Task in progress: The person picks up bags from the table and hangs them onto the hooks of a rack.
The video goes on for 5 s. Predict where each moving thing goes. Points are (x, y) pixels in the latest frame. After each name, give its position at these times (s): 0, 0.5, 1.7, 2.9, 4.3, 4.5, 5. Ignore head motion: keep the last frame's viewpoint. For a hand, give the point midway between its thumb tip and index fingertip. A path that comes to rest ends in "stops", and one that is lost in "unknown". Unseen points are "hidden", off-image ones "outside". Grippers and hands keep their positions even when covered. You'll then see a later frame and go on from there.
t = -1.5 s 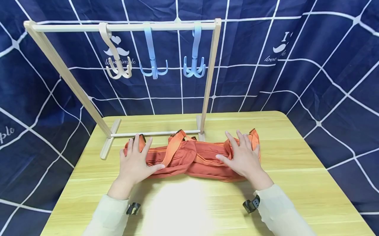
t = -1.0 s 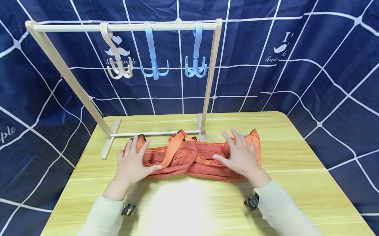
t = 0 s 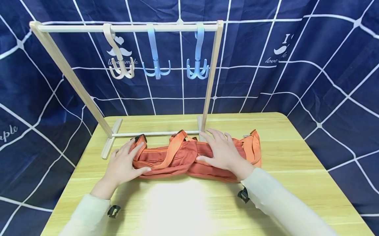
rust-red waist bag with orange strap: (163, 162) (163, 162) (163, 162) (154, 165) (154, 167) (152, 171) (149, 177)
left hand: (152, 157) (146, 158) (145, 163) (141, 163) (137, 144) (135, 140) (127, 128)
right hand: (203, 145) (188, 150) (159, 165) (155, 165) (155, 142) (154, 138) (148, 128)

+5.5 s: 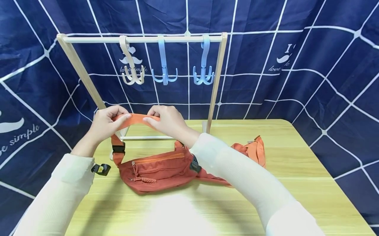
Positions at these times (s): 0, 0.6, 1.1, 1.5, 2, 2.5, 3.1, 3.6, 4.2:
rust-red waist bag with orange strap: (156, 171) (147, 161) (142, 153) (137, 148) (134, 142) (135, 138) (135, 139) (138, 142) (138, 145)
left hand: (133, 116) (127, 101) (123, 87) (119, 75) (120, 64) (123, 59) (125, 61) (126, 69) (123, 73)
right hand: (150, 120) (144, 107) (139, 95) (134, 86) (134, 79) (134, 77) (135, 79) (137, 85) (138, 88)

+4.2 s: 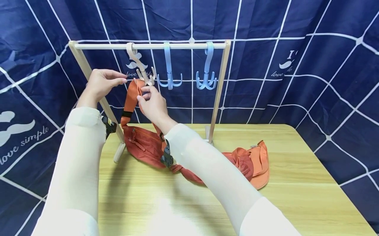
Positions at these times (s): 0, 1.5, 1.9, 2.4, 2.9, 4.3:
left hand: (130, 78) (135, 110) (145, 120) (161, 132) (181, 145) (212, 163)
right hand: (144, 92) (158, 115) (169, 125) (188, 134) (204, 141) (224, 157)

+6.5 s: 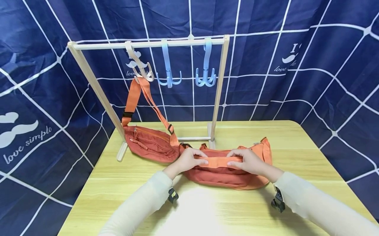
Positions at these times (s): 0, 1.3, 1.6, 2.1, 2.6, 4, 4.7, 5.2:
rust-red waist bag with orange strap: (218, 171) (224, 173) (228, 177) (229, 177) (219, 175) (185, 162) (171, 153) (168, 149)
left hand: (214, 162) (220, 134) (224, 127) (225, 119) (212, 115) (160, 90) (155, 71) (155, 62)
right hand: (234, 163) (240, 127) (245, 118) (246, 109) (235, 104) (184, 90) (174, 76) (174, 69)

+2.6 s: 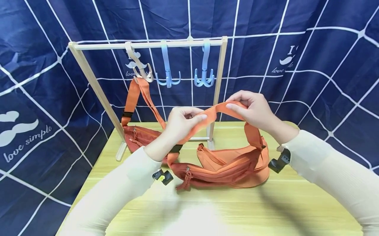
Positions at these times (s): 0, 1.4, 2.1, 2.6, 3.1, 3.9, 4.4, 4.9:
rust-red waist bag with orange strap: (218, 173) (184, 162) (168, 152) (164, 149) (164, 146) (164, 150) (161, 151) (161, 153)
left hand: (211, 115) (160, 89) (155, 71) (155, 62) (159, 63) (161, 73) (160, 75) (160, 80)
right hand: (234, 104) (184, 90) (174, 76) (174, 70) (178, 70) (178, 80) (175, 84) (174, 86)

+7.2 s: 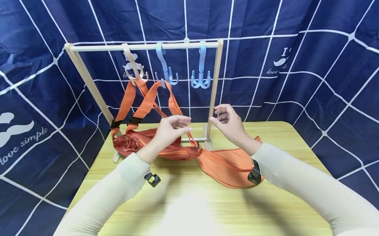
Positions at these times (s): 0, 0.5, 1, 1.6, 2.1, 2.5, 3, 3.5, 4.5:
light orange crescent bag: (231, 168) (231, 168) (231, 168) (231, 168) (231, 168) (231, 168) (231, 168) (238, 168) (242, 170)
left hand: (197, 124) (217, 140) (230, 153) (234, 157) (238, 160) (237, 164) (234, 165) (233, 164) (242, 159)
right hand: (219, 114) (234, 122) (243, 135) (252, 148) (250, 160) (250, 166) (249, 169) (250, 168) (260, 158)

